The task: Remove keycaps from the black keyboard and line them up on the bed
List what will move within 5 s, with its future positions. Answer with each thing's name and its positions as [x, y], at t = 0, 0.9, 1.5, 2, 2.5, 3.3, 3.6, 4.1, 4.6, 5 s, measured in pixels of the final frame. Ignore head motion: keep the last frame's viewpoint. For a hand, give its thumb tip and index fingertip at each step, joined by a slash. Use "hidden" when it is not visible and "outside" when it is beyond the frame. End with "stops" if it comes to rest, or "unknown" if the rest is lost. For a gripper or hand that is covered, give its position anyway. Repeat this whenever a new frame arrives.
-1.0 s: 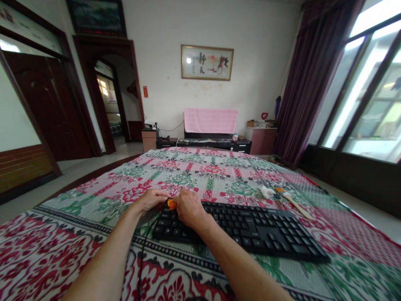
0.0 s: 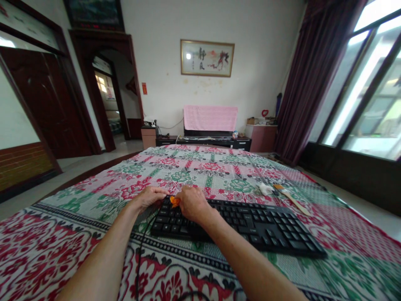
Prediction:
orange keycap puller: [175, 201] [168, 211] [164, 211] [174, 205] [178, 202] [186, 196] [182, 197] [190, 194] [186, 201] [187, 204]
right hand: [182, 201]/[179, 202] [175, 210]/[169, 212] [172, 211]/[168, 212] [182, 206]/[176, 206] [188, 203]/[179, 206] [194, 193]/[185, 196] [186, 194]/[186, 202] [193, 197]/[186, 191] [189, 203]/[182, 205] [191, 205]/[184, 207]

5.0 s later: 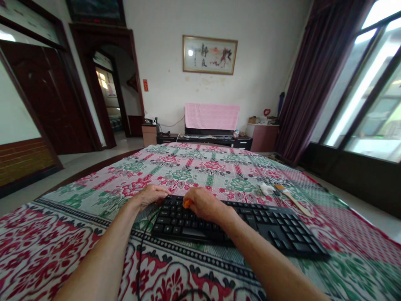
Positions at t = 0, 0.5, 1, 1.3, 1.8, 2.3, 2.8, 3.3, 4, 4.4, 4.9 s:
orange keycap puller: [187, 203] [182, 203] [187, 205] [184, 205] [191, 206] [194, 205] [200, 205] [204, 202] [204, 207] [201, 210] [204, 212]
right hand: [191, 204]/[185, 206] [188, 203]/[181, 207] [192, 204]/[185, 208] [190, 205]/[183, 209] [197, 207]/[189, 210] [202, 207]/[192, 210] [206, 208]/[198, 211] [211, 204]/[202, 205] [208, 208]/[205, 209] [205, 210]/[202, 210] [209, 214]/[206, 214]

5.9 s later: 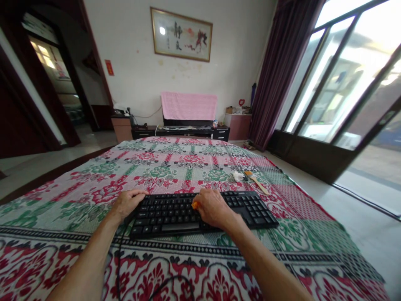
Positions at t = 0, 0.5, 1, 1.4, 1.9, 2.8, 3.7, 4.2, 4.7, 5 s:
orange keycap puller: [195, 205] [197, 204] [199, 203] [203, 200] [201, 200] [211, 201] [212, 203] [217, 201] [215, 200] [219, 199]
right hand: [200, 206]/[198, 207] [201, 204]/[197, 205] [203, 203]/[198, 204] [208, 202]/[202, 203] [206, 202]/[201, 204] [216, 203]/[210, 207] [218, 204]/[210, 207] [223, 202]/[216, 205] [222, 202]/[216, 206] [225, 202]/[220, 206]

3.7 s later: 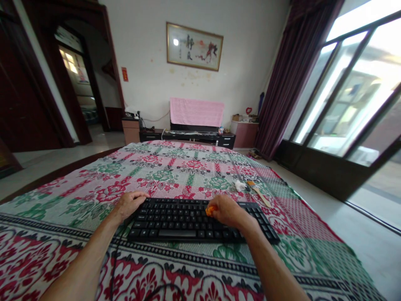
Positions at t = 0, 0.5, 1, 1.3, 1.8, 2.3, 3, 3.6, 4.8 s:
orange keycap puller: [211, 211] [216, 209] [214, 208] [218, 208] [217, 210] [221, 207] [232, 207] [228, 207] [233, 208]
right hand: [216, 212]/[209, 215] [222, 211]/[214, 213] [220, 211]/[215, 214] [224, 211]/[219, 215] [222, 210]/[216, 212] [228, 209]/[223, 211] [237, 210]/[233, 213] [233, 209]/[230, 214] [240, 212]/[235, 216]

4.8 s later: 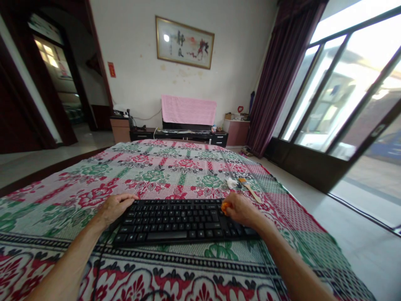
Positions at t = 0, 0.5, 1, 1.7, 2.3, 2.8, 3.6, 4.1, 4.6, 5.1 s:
orange keycap puller: [225, 207] [224, 205] [228, 211] [232, 209] [237, 212] [236, 210] [241, 213] [209, 207] [197, 206] [190, 199]
left hand: [134, 200]/[137, 201] [134, 200]/[137, 201] [134, 200]/[137, 200] [134, 200]/[137, 201] [134, 201]/[137, 201] [171, 209]/[170, 196] [189, 202]/[185, 209] [201, 209]/[202, 198] [196, 204]/[204, 206] [185, 199]/[191, 201]
right hand: [231, 210]/[227, 214] [230, 207]/[227, 211] [234, 213]/[229, 217] [238, 212]/[233, 215] [242, 215]/[239, 220] [242, 213]/[237, 217] [245, 216]/[241, 221] [213, 208]/[212, 204] [203, 207]/[196, 210] [246, 201]/[242, 204]

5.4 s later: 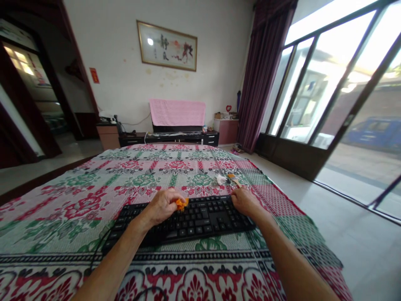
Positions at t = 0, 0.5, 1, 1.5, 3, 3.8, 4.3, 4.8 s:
orange keycap puller: [181, 204] [178, 206] [186, 205] [226, 204] [237, 210] [227, 218] [213, 220] [195, 203]
left hand: [176, 204]/[186, 204] [174, 204]/[182, 205] [188, 207]/[189, 202] [180, 200]/[182, 204] [177, 202]/[176, 210] [177, 203]/[177, 210] [178, 204]/[179, 208] [197, 209]/[198, 204]
right hand: [233, 196]/[233, 201] [200, 239]/[194, 202] [191, 210]/[185, 202] [231, 201]/[223, 201] [245, 213]/[243, 215] [233, 221]/[231, 223] [217, 221]/[217, 223] [195, 206]/[196, 205]

